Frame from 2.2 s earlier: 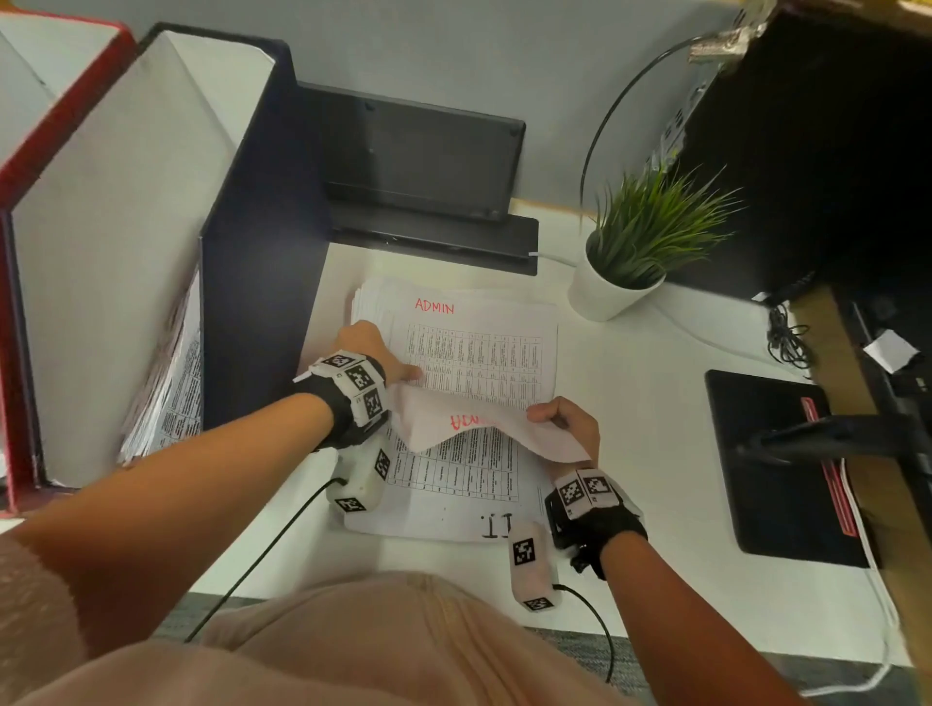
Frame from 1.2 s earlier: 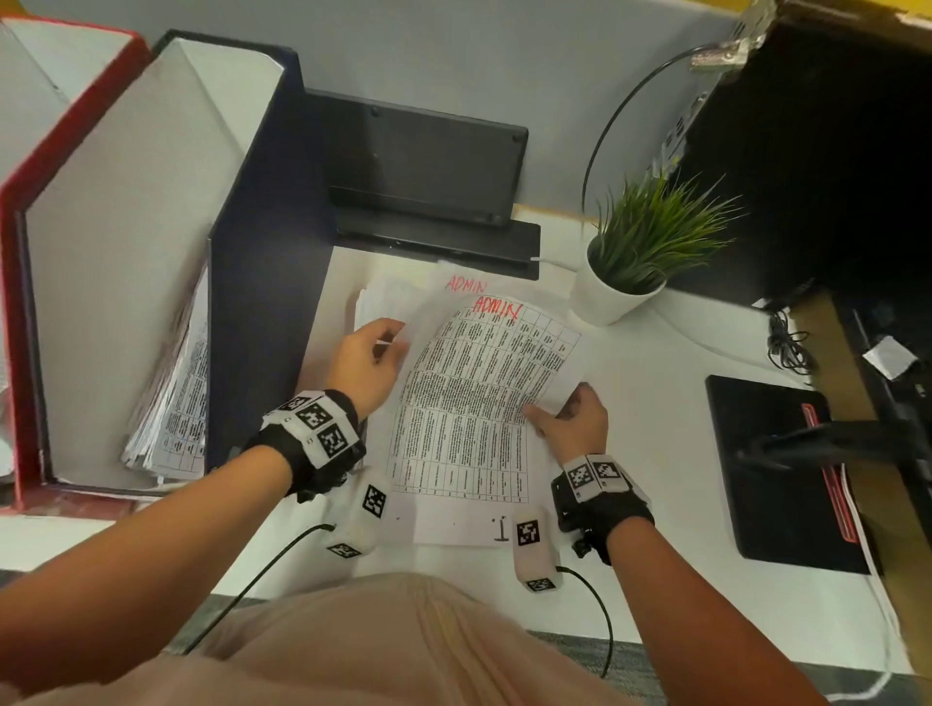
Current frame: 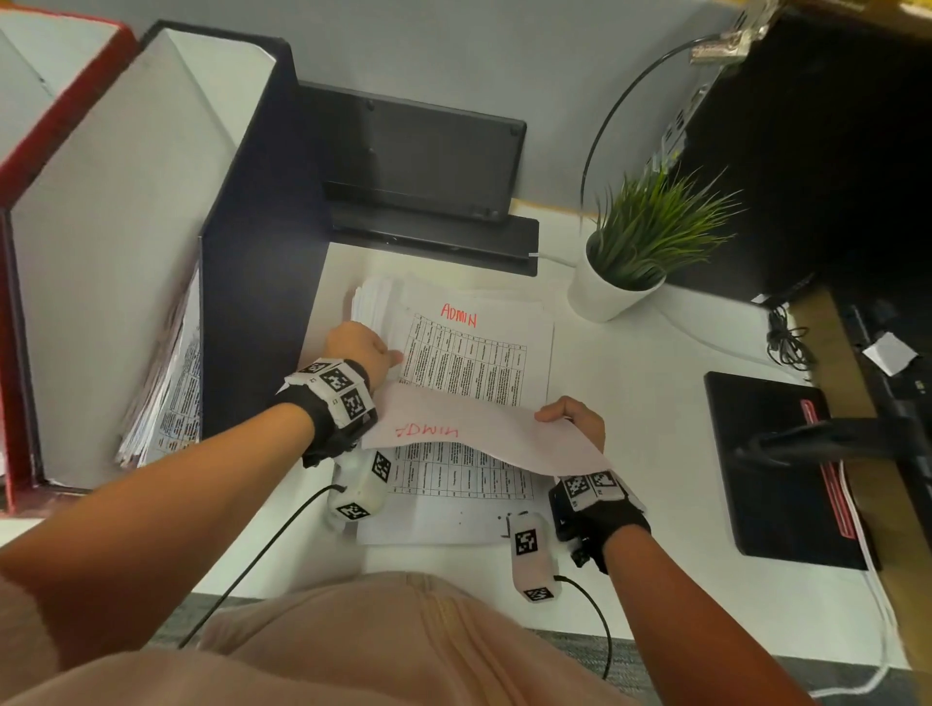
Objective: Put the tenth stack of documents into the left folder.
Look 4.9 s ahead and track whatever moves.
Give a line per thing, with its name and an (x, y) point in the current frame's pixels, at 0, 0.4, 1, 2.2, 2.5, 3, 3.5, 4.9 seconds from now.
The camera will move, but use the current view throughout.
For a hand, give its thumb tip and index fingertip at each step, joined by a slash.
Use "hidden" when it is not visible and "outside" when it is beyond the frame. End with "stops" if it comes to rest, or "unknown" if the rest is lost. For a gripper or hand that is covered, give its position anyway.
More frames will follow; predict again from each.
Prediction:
paper stack marked ADMIN and IT: (466, 451) (461, 434) (461, 456) (465, 432) (463, 426) (498, 297) (485, 305) (199, 278)
left hand: (401, 349)/(387, 363) (389, 337)/(401, 335) (384, 354)/(359, 361) (385, 357)/(395, 360) (383, 311)/(407, 332) (425, 267)/(425, 232) (416, 300)/(414, 274) (159, 304)/(141, 300)
right hand: (540, 421)/(551, 424) (534, 419)/(554, 411) (543, 425)/(554, 427) (524, 411)/(555, 383) (518, 402)/(533, 403) (555, 311)/(572, 288) (527, 333)/(548, 315) (497, 422)/(541, 380)

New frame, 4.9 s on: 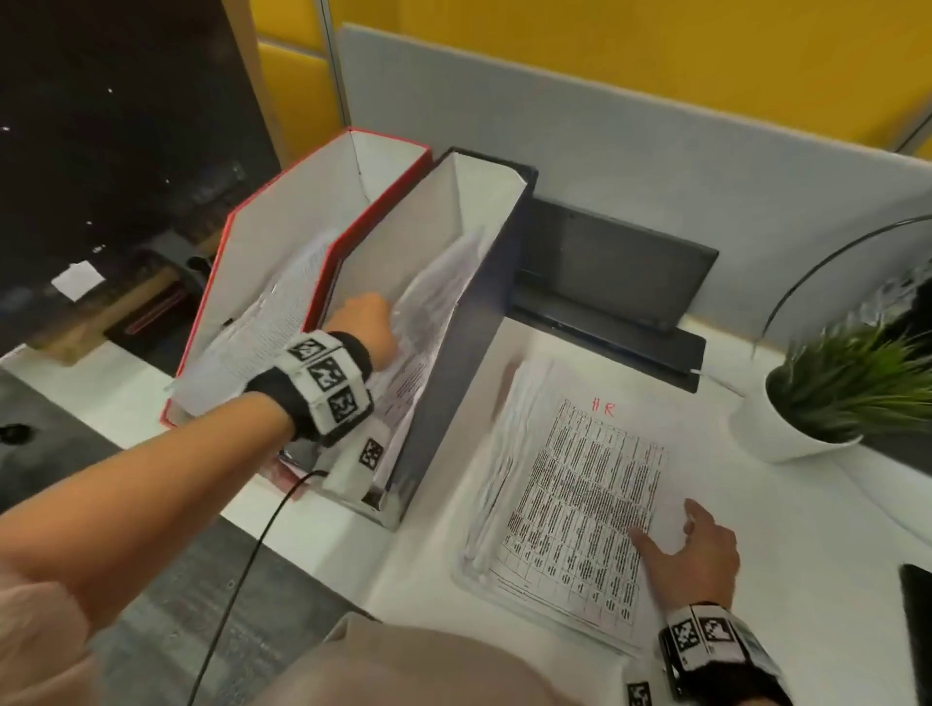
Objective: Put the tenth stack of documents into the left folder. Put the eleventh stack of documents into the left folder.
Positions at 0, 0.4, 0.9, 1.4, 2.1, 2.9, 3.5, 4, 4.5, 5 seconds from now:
paper stack marked ADMIN and IT: (422, 328) (421, 346) hidden hidden hidden hidden hidden hidden hidden hidden
paper stack marked HR: (582, 502) (582, 502) (582, 502) (582, 502) (585, 504) (581, 547) (588, 535) (588, 524) (583, 542) (587, 532)
left hand: (391, 341)/(379, 334) (391, 361)/(388, 365) (555, 229)/(566, 228) (541, 441)/(521, 450) (550, 424)/(562, 416) (553, 432)/(517, 428) (556, 420)/(558, 415) (542, 413)/(558, 420) (545, 434)/(525, 436) (553, 428)/(555, 428)
right hand: (630, 532)/(686, 504) (629, 537)/(688, 512) (624, 536)/(688, 510) (627, 537)/(689, 511) (629, 527)/(682, 483) (673, 550)/(683, 548) (684, 550)/(691, 550) (651, 525)/(669, 520) (676, 547)/(683, 533) (653, 523)/(682, 517)

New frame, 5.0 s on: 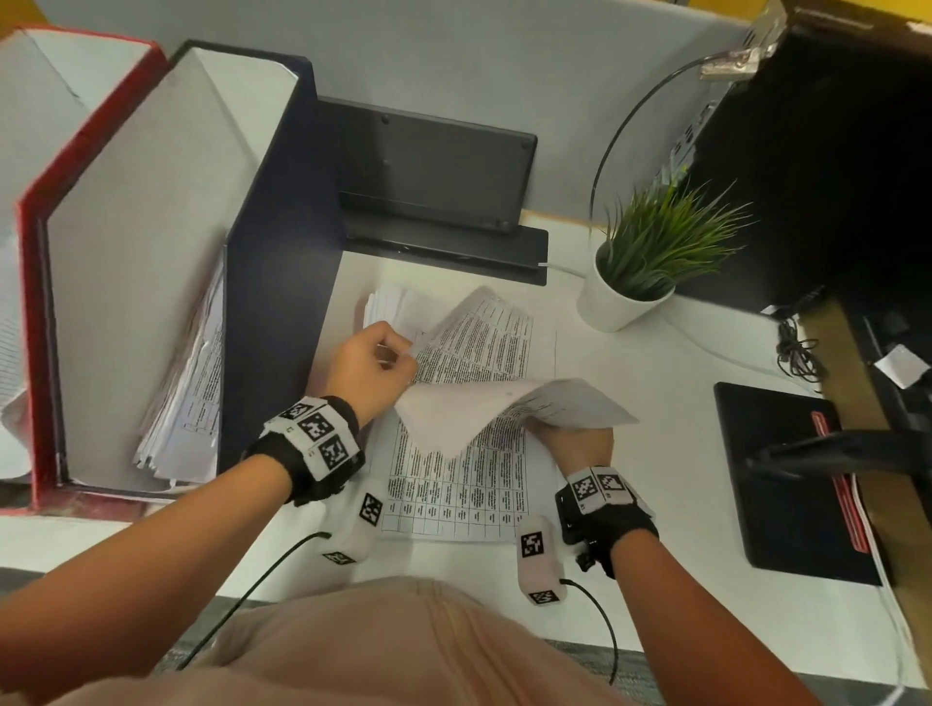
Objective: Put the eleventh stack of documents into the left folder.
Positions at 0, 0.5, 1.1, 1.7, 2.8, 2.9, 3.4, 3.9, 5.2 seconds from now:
paper stack marked HR: (466, 444) (466, 444) (466, 456) (467, 450) (463, 449) (465, 445) (468, 438) (471, 414) (505, 274)
left hand: (407, 356)/(406, 356) (372, 356)/(395, 354) (403, 366)/(378, 372) (395, 348)/(407, 344) (406, 363)/(389, 370) (405, 361)/(391, 376) (386, 353)/(399, 349) (390, 321)/(421, 333) (420, 298)/(419, 294)
right hand: (523, 415)/(548, 402) (539, 425)/(532, 414) (545, 432)/(547, 433) (523, 416)/(546, 416) (525, 424)/(552, 436) (524, 420)/(554, 436) (523, 419)/(553, 428) (532, 392)/(545, 401) (525, 323)/(544, 301)

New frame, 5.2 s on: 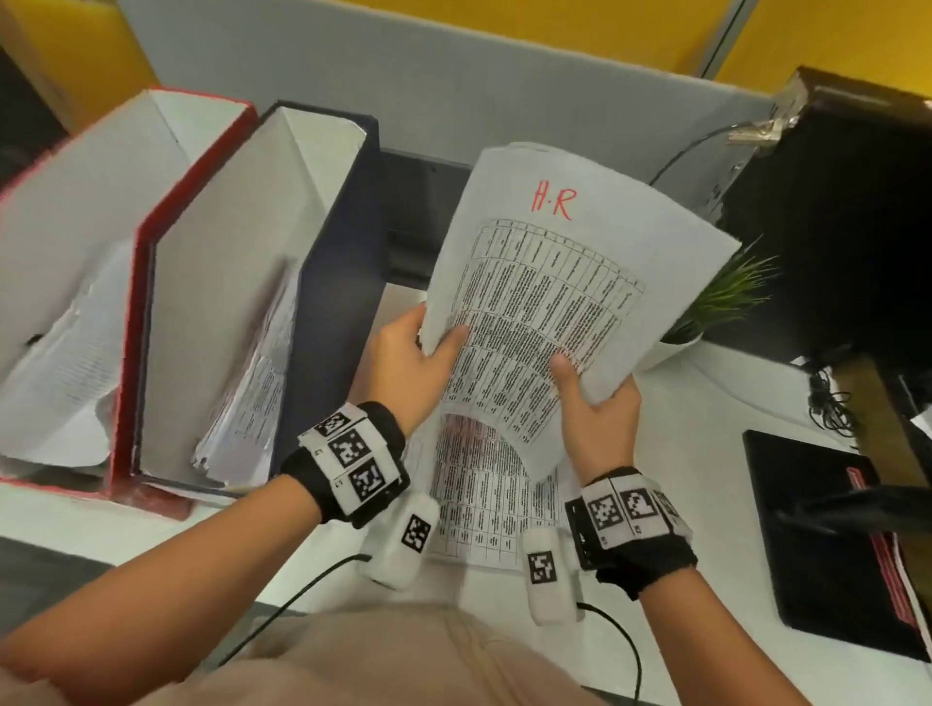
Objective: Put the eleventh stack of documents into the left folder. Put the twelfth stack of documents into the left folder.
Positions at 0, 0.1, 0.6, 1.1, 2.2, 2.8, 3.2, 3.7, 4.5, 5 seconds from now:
paper stack marked HR: (542, 309) (532, 272) (154, 159) (60, 268) hidden hidden hidden hidden hidden hidden
paper stack marked ADMIN: (488, 498) (488, 498) (488, 498) (488, 498) (488, 498) (488, 498) (488, 498) (491, 462) (488, 478) (496, 471)
left hand: (462, 327)/(461, 323) (447, 299)/(441, 289) (48, 165)/(51, 159) (28, 295)/outside (215, 156)/(222, 149) (432, 408)/(414, 413) (433, 396)/(420, 416) (421, 397)/(432, 404) (433, 389)/(419, 397) (444, 384)/(453, 380)
right hand: (557, 355)/(576, 336) (564, 336)/(584, 308) (534, 419)/(553, 397) (517, 467)/(553, 429) (519, 467)/(584, 423) (515, 467)/(584, 428) (510, 464)/(581, 416) (533, 445)/(592, 410) (548, 449)/(565, 454) (544, 440)/(566, 441)

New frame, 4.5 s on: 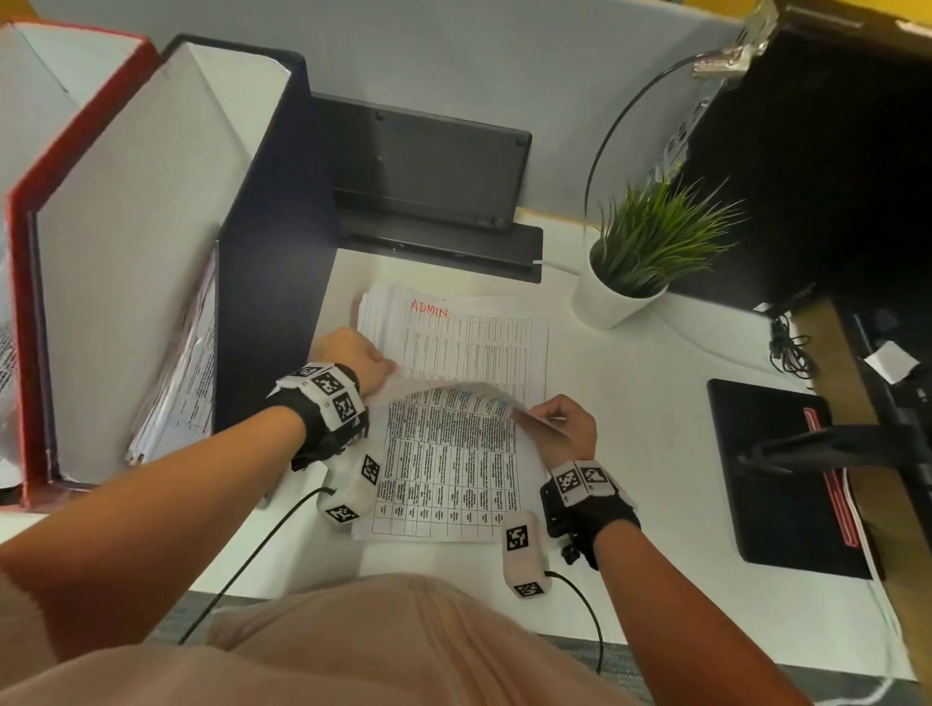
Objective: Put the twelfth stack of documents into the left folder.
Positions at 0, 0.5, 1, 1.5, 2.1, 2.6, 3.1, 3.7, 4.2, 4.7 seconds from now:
paper stack marked ADMIN: (451, 454) (455, 448) (453, 440) (452, 451) (455, 437) (454, 432) (455, 448) (456, 440) (457, 455) (475, 385)
left hand: (394, 362)/(380, 370) (405, 356)/(413, 351) (382, 365)/(399, 359) (403, 368)/(375, 368) (392, 347)/(393, 350) (349, 349)/(378, 349) (377, 351)/(367, 358) (385, 346)/(385, 335) (381, 358)/(385, 363) (427, 353)/(425, 326)
right hand: (517, 415)/(534, 420) (513, 406)/(536, 405) (518, 408)/(528, 408) (532, 424)/(548, 427) (513, 410)/(539, 416) (528, 404)/(527, 407) (537, 429)/(537, 429) (535, 426)/(546, 426) (515, 421)/(554, 391) (535, 364)/(550, 353)

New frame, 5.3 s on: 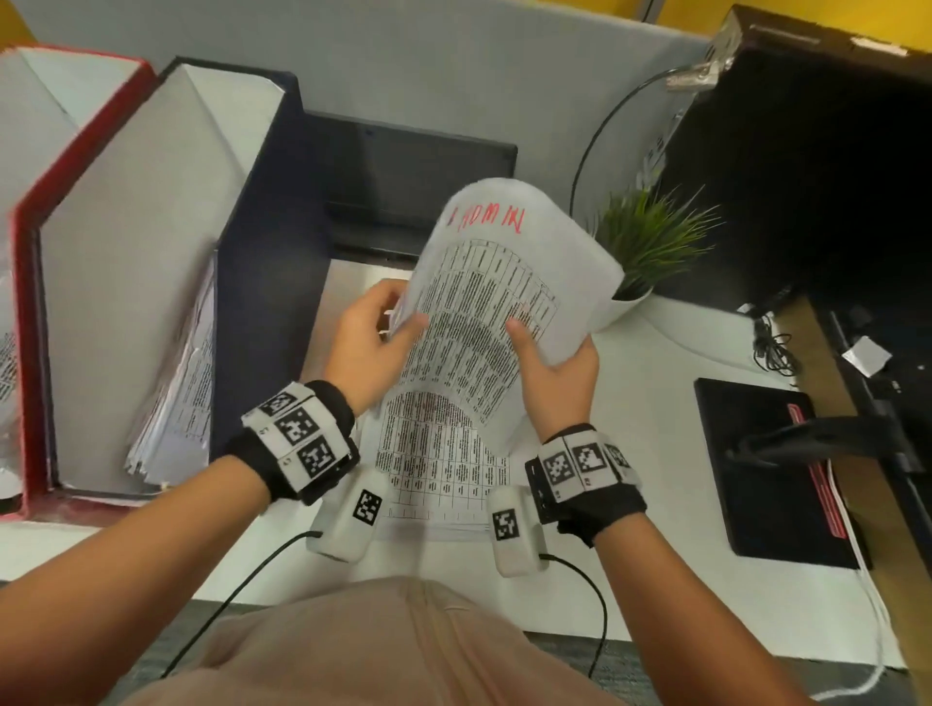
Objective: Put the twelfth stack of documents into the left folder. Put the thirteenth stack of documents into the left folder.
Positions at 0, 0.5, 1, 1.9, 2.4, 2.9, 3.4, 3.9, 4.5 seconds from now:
paper stack marked ADMIN: (488, 313) (467, 296) (351, 198) (209, 261) (208, 298) (212, 332) hidden hidden hidden
paper stack marked HR: (440, 469) (440, 469) (440, 469) (440, 469) (440, 469) (440, 469) (440, 469) (440, 469) (441, 426)
left hand: (424, 308)/(424, 287) (415, 331)/(409, 319) (277, 223)/(256, 211) (202, 262)/(151, 300) (174, 335)/(164, 327) (180, 258)/(177, 244) (390, 338)/(389, 331) (386, 370)/(373, 386) (371, 368)/(383, 370)
right hand: (510, 320)/(536, 301) (505, 339)/(520, 318) (521, 325)/(522, 327) (495, 436)/(540, 395) (494, 436)/(537, 396) (497, 434)/(539, 390) (491, 433)/(534, 389) (486, 442)/(528, 389) (492, 415)/(554, 372)

